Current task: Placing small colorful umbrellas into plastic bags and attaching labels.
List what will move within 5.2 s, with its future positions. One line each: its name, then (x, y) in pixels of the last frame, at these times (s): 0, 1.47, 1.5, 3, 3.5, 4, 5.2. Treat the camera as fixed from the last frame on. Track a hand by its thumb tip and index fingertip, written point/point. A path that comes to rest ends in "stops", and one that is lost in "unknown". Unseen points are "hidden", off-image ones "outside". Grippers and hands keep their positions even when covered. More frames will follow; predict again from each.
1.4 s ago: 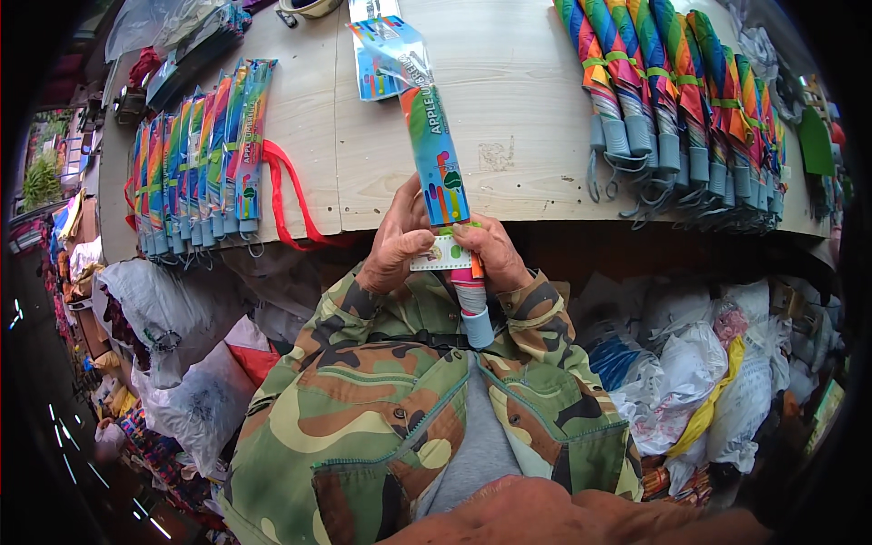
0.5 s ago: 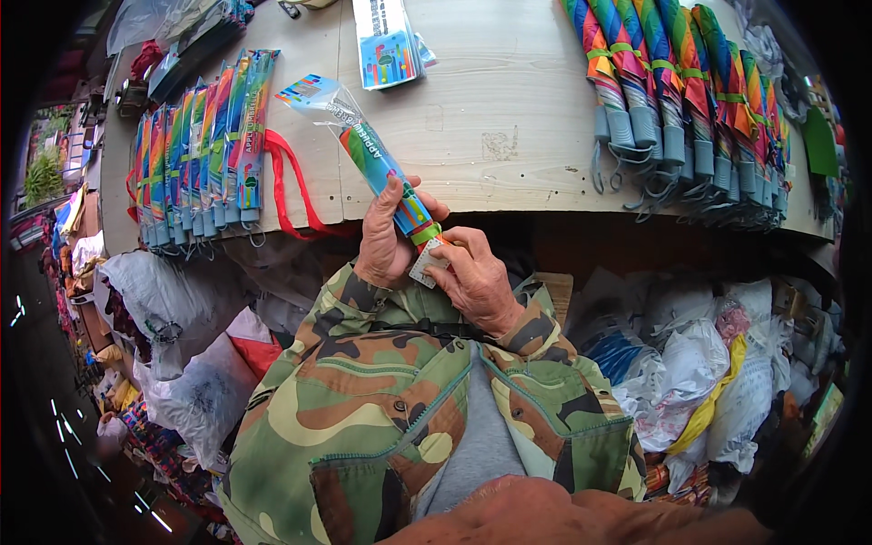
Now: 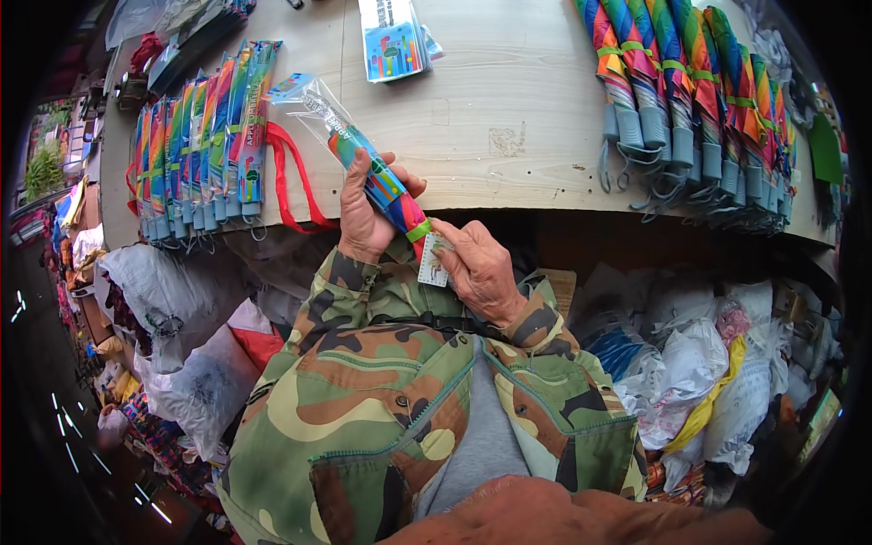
rainbow folded umbrella: (409, 218) (413, 225) (414, 225) (355, 183) (303, 126) (161, 169) hidden
printed clear plastic sleeve: (343, 136) (347, 139) (347, 139) (293, 123) (288, 102) (160, 156) hidden
rainbow folded umbrella: (609, 59) (609, 59) (609, 59) (609, 59) (609, 59) (609, 59) (459, 114)
left hand: (357, 152)/(389, 158) (360, 160)/(399, 166) (361, 160)/(401, 167) (340, 143)/(357, 144) (344, 168)/(352, 172) (172, 184)/(153, 204) (473, 142)/(483, 142)
right hand: (440, 253)/(441, 238) (428, 272)/(443, 231) (427, 268)/(445, 231) (407, 264)/(428, 214) (357, 232)/(381, 160) (589, 133)/(613, 123) (481, 211)/(476, 178)

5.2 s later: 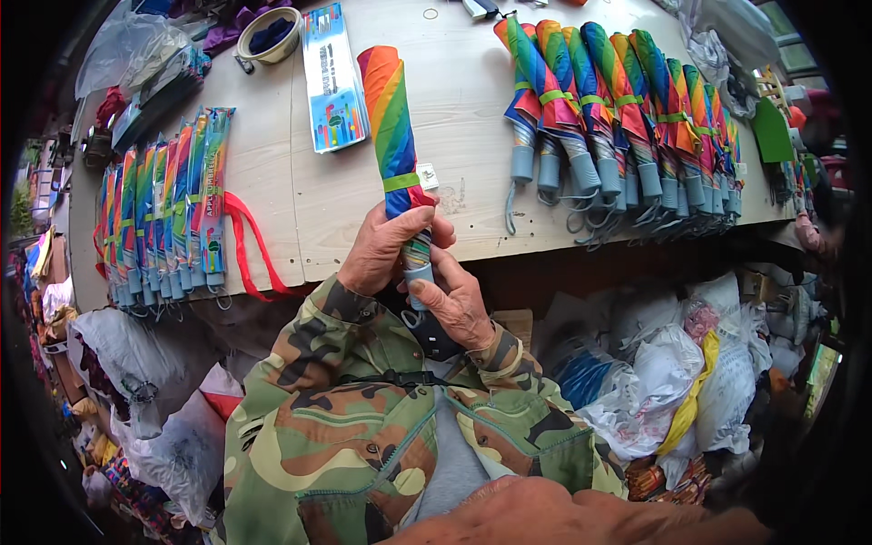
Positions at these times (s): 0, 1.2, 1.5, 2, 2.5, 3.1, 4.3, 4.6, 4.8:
rainbow folded umbrella: (401, 177) (462, 228) (427, 267) (439, 239) (428, 238) (432, 239) (443, 267) (441, 267) (432, 268)
printed clear plastic sleeve: (331, 76) (331, 76) (331, 76) (327, 75) (327, 74) (340, 106) (351, 159) stops
left hand: (413, 207)/(424, 203) (413, 289)/(405, 251) (416, 233)/(415, 198) (353, 142)/(332, 125) (326, 152)/(329, 137) (355, 183)/(356, 177) (368, 200)/(370, 211) (370, 193)/(367, 208) (362, 188)/(360, 202)
right hand: (426, 271)/(420, 239) (431, 189)/(430, 173) (389, 274)/(382, 254) (421, 256)/(422, 244) (412, 256)/(414, 239) (424, 259)/(426, 226) (462, 284)/(446, 249) (458, 284)/(446, 248) (450, 287)/(439, 250)

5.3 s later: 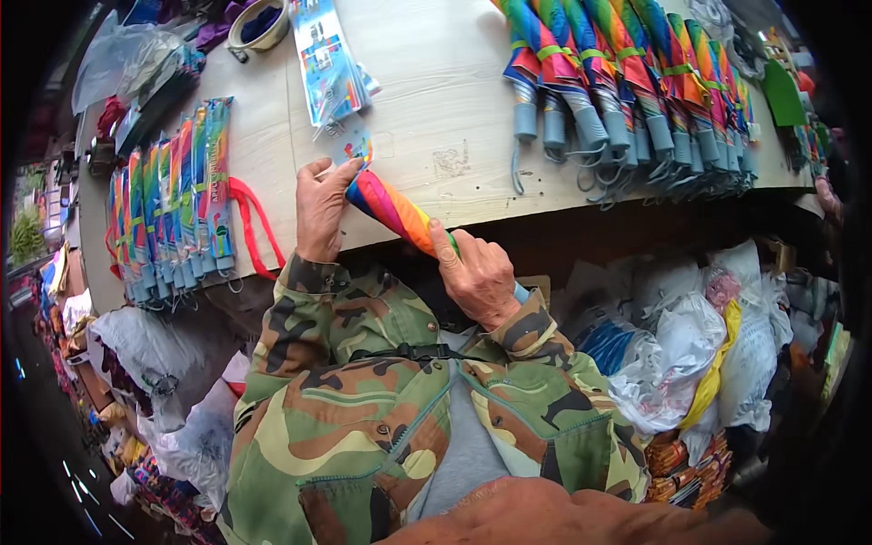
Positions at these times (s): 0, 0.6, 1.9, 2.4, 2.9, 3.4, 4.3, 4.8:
rainbow folded umbrella: (433, 236) (412, 236) (415, 250) (406, 246) (373, 225) (372, 234) (346, 229) (307, 209)
printed clear plastic sleeve: (341, 125) (331, 113) (329, 152) (321, 152) (309, 128) (292, 143) (252, 146) (215, 163)
left hand: (353, 160)/(334, 160) (327, 167)/(367, 161) (341, 214)/(378, 166) (352, 205)/(389, 167) (356, 166)/(364, 169) (352, 177)/(359, 185) (319, 183)/(338, 182) (276, 169)/(297, 163)
right hand: (450, 254)/(436, 220) (430, 268)/(424, 220) (432, 275)/(417, 271) (418, 269)/(406, 269) (387, 254)/(392, 214) (395, 240)/(393, 215) (361, 240)/(363, 222) (371, 271)/(385, 219)

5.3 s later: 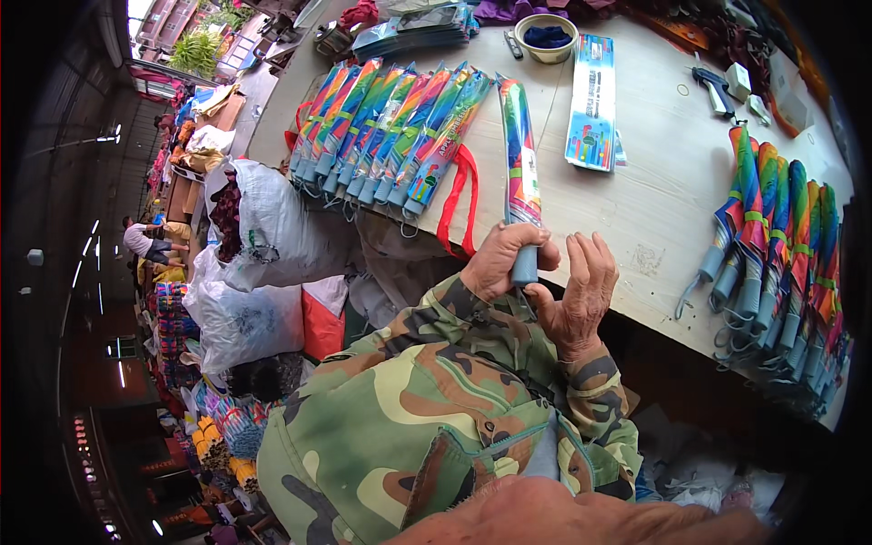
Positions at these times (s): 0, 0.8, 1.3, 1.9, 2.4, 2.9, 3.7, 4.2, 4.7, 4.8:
rainbow folded umbrella: (522, 180) (362, 142) hidden hidden hidden hidden hidden hidden hidden hidden
printed clear plastic sleeve: (518, 153) (368, 128) hidden hidden hidden hidden hidden hidden hidden hidden
rainbow folded umbrella: hidden hidden hidden (568, 213) (617, 290) (648, 296) (619, 295) (620, 290) (616, 298) (616, 303)
printed clear plastic sleeve: (593, 101) (593, 101) (593, 101) (593, 101) (593, 101) (593, 101) (595, 95) (594, 101) (593, 152) (593, 156)
left hand: (540, 239)/(545, 238) (359, 163)/(336, 156) (453, 171)/(425, 149) (586, 261)/(580, 248) (594, 334)/(599, 318) (594, 327)/(581, 301) (589, 169)/(586, 146) (576, 162)/(576, 158) (591, 241)/(590, 236) (594, 240)/(595, 233)
right hand: (532, 285)/(578, 241) (796, 295)/(812, 300) unknown

